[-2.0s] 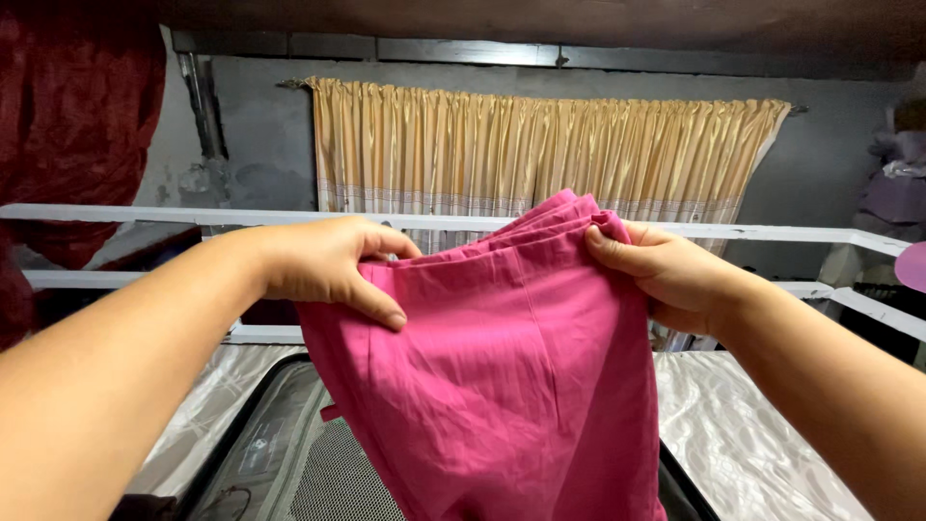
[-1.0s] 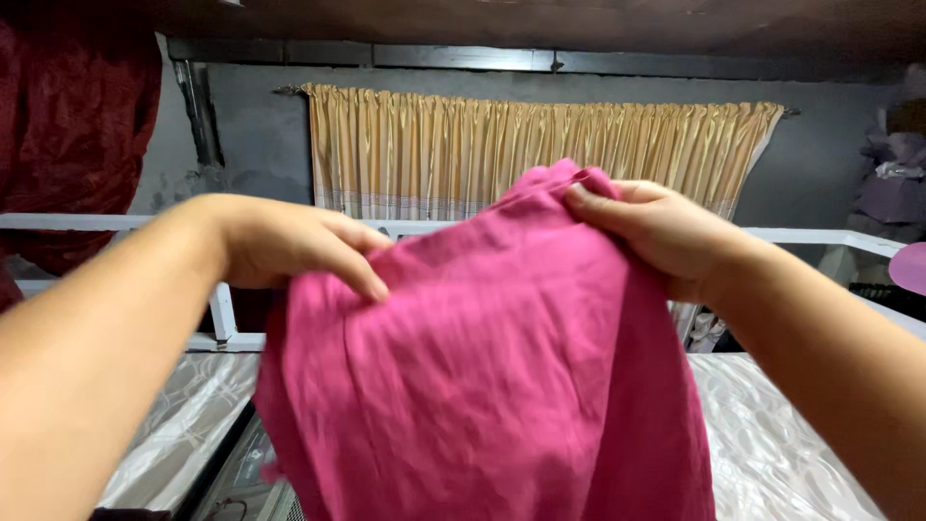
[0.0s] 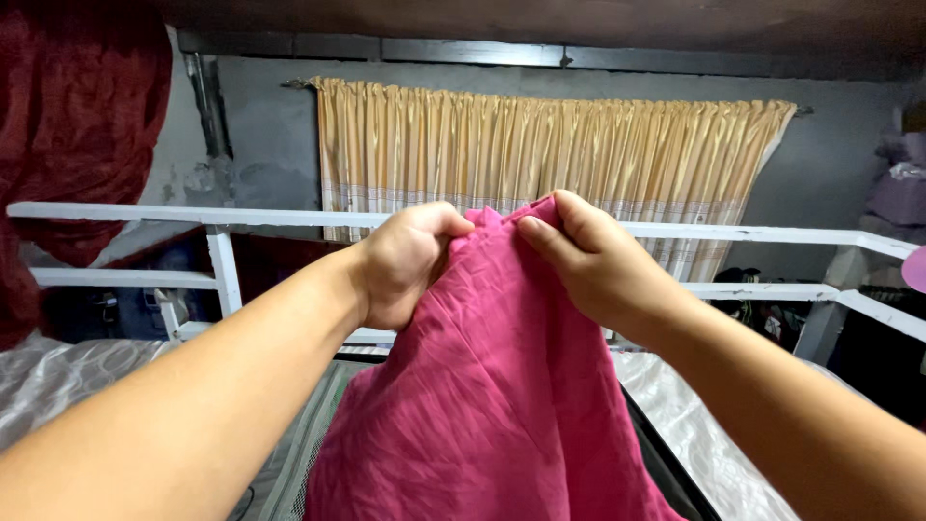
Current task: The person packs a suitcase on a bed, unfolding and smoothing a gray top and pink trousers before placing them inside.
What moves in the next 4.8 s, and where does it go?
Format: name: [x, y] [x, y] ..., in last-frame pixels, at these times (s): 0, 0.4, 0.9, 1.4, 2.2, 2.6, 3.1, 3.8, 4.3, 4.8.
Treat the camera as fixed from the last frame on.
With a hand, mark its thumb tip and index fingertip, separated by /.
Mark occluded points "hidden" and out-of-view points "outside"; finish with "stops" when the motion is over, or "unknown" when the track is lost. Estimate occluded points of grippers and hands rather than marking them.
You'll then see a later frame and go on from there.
pink trousers: [489, 394] [481, 401] [478, 406] [483, 409] [477, 419] [474, 415] [475, 418] [430, 330] [385, 324] [374, 332]
left hand: [476, 227]/[522, 250] [486, 250]/[506, 253] [472, 250]/[480, 258] [494, 269]/[498, 268] [485, 255]/[497, 268] [494, 255]/[499, 266] [511, 304]/[509, 274] [431, 116]/[435, 92] [289, 55]/[303, 44] [187, 136]/[190, 124]
right hand: [519, 228]/[513, 240] [517, 267]/[515, 246] [513, 272]/[521, 260] [503, 273]/[526, 253] [517, 277]/[522, 267] [510, 284]/[515, 266] [511, 281]/[513, 264] [558, 439]/[529, 417] [608, 443]/[621, 422] [672, 342]/[667, 321]

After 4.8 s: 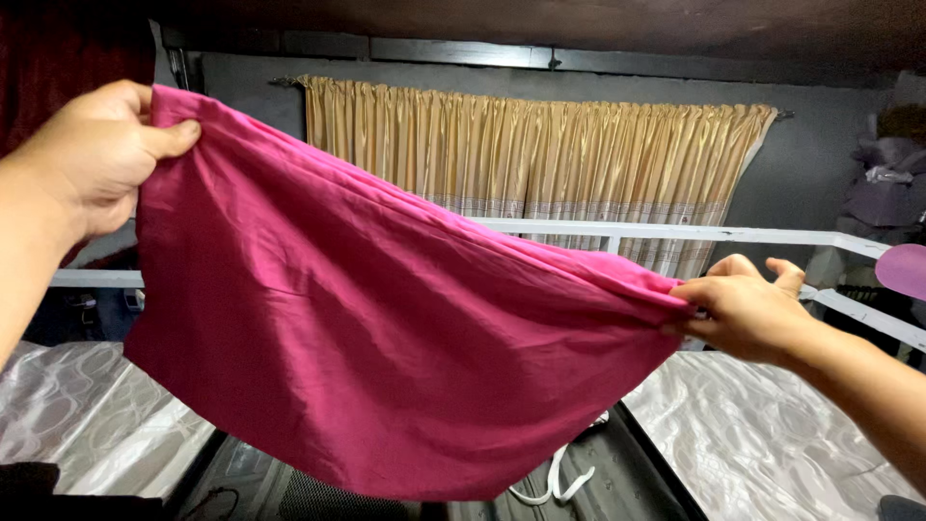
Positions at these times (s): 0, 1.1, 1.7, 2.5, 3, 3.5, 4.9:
pink trousers: [376, 318] [361, 332] [407, 355] [401, 347] [417, 342] [433, 327] [469, 410]
left hand: [194, 122]/[197, 110] [174, 123]/[184, 117] [150, 172]/[168, 175] [171, 192]/[180, 191] [174, 188]/[179, 179] [178, 174]/[190, 167] [408, 268]/[426, 282]
right hand: [670, 333]/[666, 312] [667, 320]/[666, 324] [732, 263]/[715, 271] [674, 276]/[696, 264] [692, 234]/[685, 242] [699, 236]/[722, 248] [526, 254]/[524, 257]

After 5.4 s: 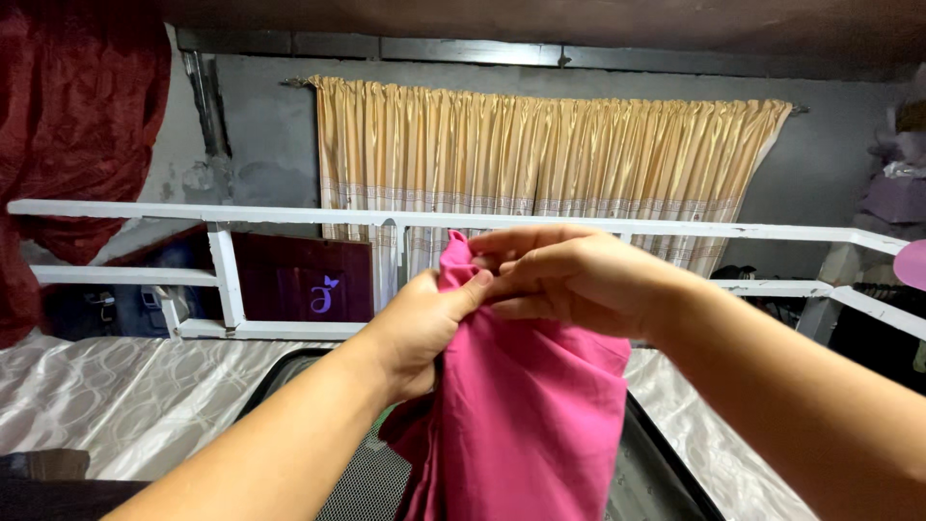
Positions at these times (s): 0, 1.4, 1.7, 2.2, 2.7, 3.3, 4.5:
pink trousers: [521, 405] [445, 330] [502, 358] [529, 457] [502, 479] [535, 412] [533, 348]
left hand: [491, 265]/[518, 269] [333, 191]/[382, 186] [340, 269]/[379, 267] [481, 341]/[492, 373] [480, 418]/[491, 416] [457, 331]/[502, 313] [463, 235]/[503, 244]
right hand: [509, 262]/[471, 245] [550, 308]/[521, 287] [537, 298]/[527, 284] [521, 397]/[519, 377] [590, 474]/[586, 511] [621, 323]/[563, 339] [588, 211]/[566, 217]

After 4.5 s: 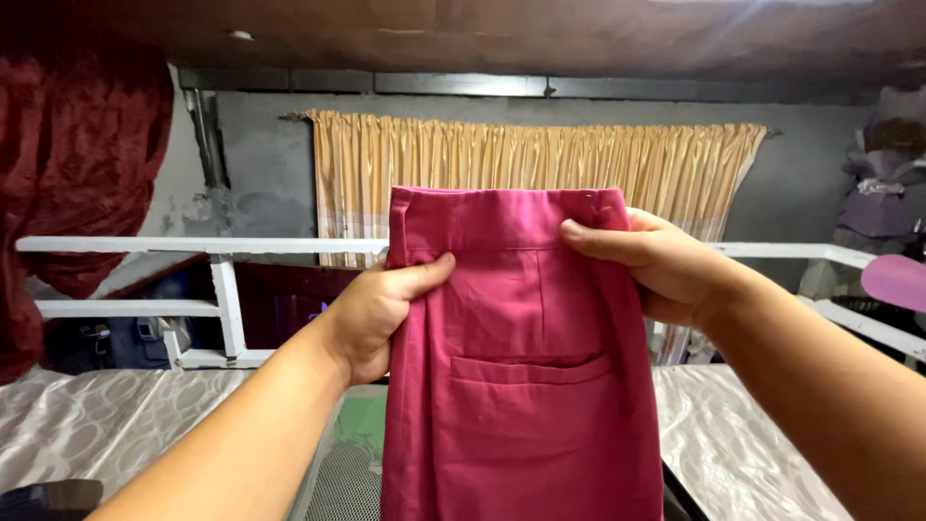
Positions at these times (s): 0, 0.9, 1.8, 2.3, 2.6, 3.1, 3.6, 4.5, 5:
pink trousers: [521, 362] [537, 348] [596, 429] [556, 350] [562, 312] [587, 267] [592, 256] [584, 228] [488, 283]
left hand: [452, 257]/[490, 264] [443, 192]/[494, 211] [620, 363]/[544, 292] [503, 297]/[526, 250] [489, 293]/[506, 267] [568, 371]/[498, 295] [478, 448]/[477, 430] [398, 458]/[374, 466] [202, 255]/[208, 269]
right hand: [567, 232]/[548, 237] [634, 197]/[619, 199] [559, 226]/[557, 216] [565, 180]/[544, 133] [566, 144]/[562, 114] [569, 86]/[577, 86] [630, 15]/[623, 37] [588, 7]/[583, 44] [780, 66]/[799, 106]

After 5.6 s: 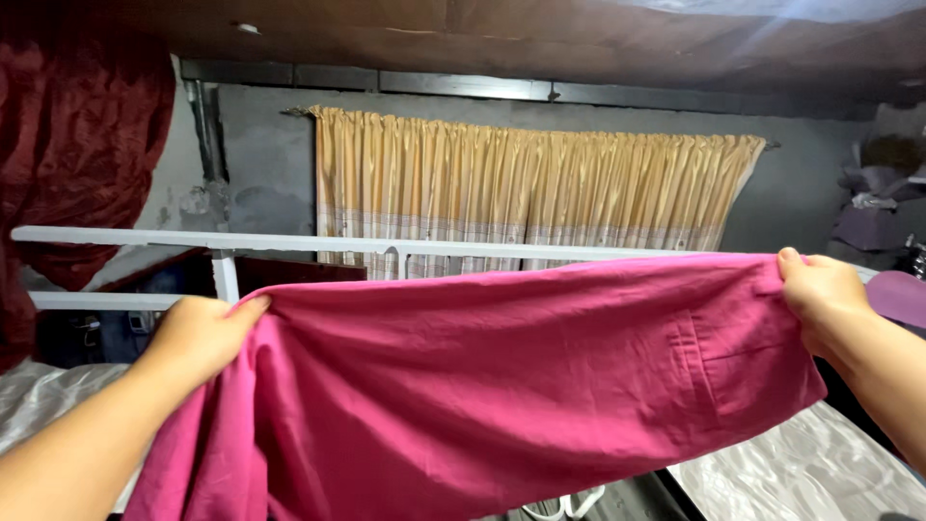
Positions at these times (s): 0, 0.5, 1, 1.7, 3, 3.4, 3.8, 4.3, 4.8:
pink trousers: [485, 391] [524, 456] [533, 450] [573, 371] [535, 467] [537, 437] [532, 438] [523, 442] [536, 415]
left hand: [264, 303]/[234, 341] [512, 349]/[490, 378] [541, 371]/[520, 389] [383, 393]/[366, 377] [514, 303]/[502, 326] [501, 321]/[526, 318] [506, 321]/[520, 319] [471, 374]/[481, 334] [437, 304]/[442, 284]
right hand: [783, 249]/[774, 266] [532, 363]/[507, 317] [546, 355]/[526, 364] [644, 207]/[628, 209] [580, 363]/[557, 313] [527, 338]/[520, 317] [528, 339]/[520, 342] [525, 374]/[497, 368] [551, 337]/[549, 321]

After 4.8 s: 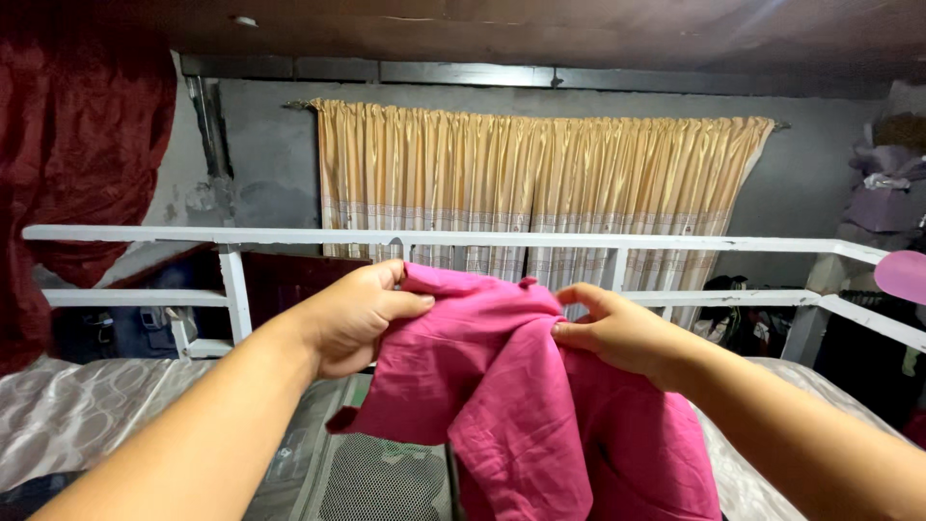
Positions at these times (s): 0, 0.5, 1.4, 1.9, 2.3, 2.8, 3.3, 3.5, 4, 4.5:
pink trousers: [535, 405] [542, 407] [534, 398] [549, 421] [531, 417] [517, 445] [502, 428] [519, 427] [511, 419] [521, 417]
left hand: [433, 297]/[438, 277] [435, 365]/[450, 374] [441, 259]/[457, 256] [509, 302]/[525, 283] [486, 348]/[501, 338] [452, 274]/[455, 238] [523, 327]/[530, 325] [543, 323]/[556, 325] [538, 263]/[540, 296] [546, 290]/[553, 297]
right hand: [549, 327]/[547, 312] [557, 274]/[553, 292] [566, 287]/[566, 303] [510, 285]/[496, 286] [535, 290]/[537, 294] [559, 339]/[556, 352] [534, 292]/[524, 287] [548, 272]/[534, 270] [568, 270]/[536, 259] [552, 268]/[531, 259]

